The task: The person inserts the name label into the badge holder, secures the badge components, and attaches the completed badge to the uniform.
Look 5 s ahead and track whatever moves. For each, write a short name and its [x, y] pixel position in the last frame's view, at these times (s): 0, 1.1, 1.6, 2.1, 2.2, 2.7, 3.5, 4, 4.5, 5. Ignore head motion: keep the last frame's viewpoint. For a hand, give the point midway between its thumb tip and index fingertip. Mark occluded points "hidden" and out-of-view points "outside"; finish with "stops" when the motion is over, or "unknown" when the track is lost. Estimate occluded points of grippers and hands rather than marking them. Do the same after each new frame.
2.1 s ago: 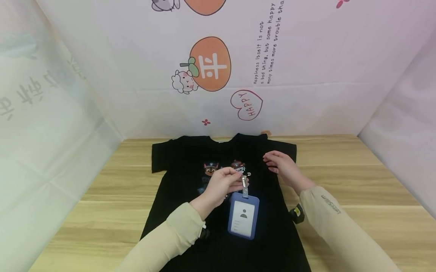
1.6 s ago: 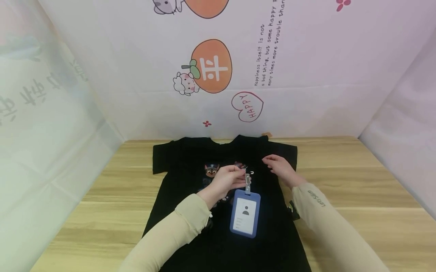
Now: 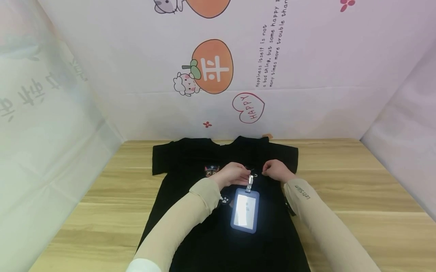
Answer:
blue badge holder with metal clip: [245, 210] [247, 204] [248, 204] [247, 202] [247, 202] [245, 200] [243, 199] [244, 199] [244, 199] [248, 199]
left hand: [254, 173] [259, 171] [259, 171] [260, 170] [259, 170] [259, 169] [258, 168] [258, 168] stops

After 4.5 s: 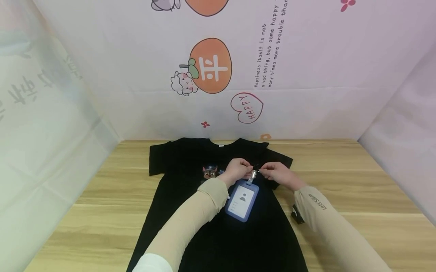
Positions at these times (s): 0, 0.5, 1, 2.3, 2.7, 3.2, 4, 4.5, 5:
blue badge holder with metal clip: [243, 200] [246, 200] [249, 199] [259, 203] [264, 203] stops
left hand: [256, 167] [258, 166] [260, 165] [259, 167] [258, 169] [258, 170] [253, 166] [234, 168] [199, 166]

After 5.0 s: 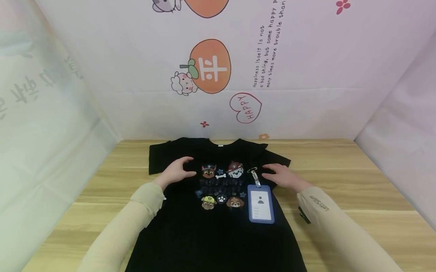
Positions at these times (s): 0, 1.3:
right hand: [268, 170] [278, 168]

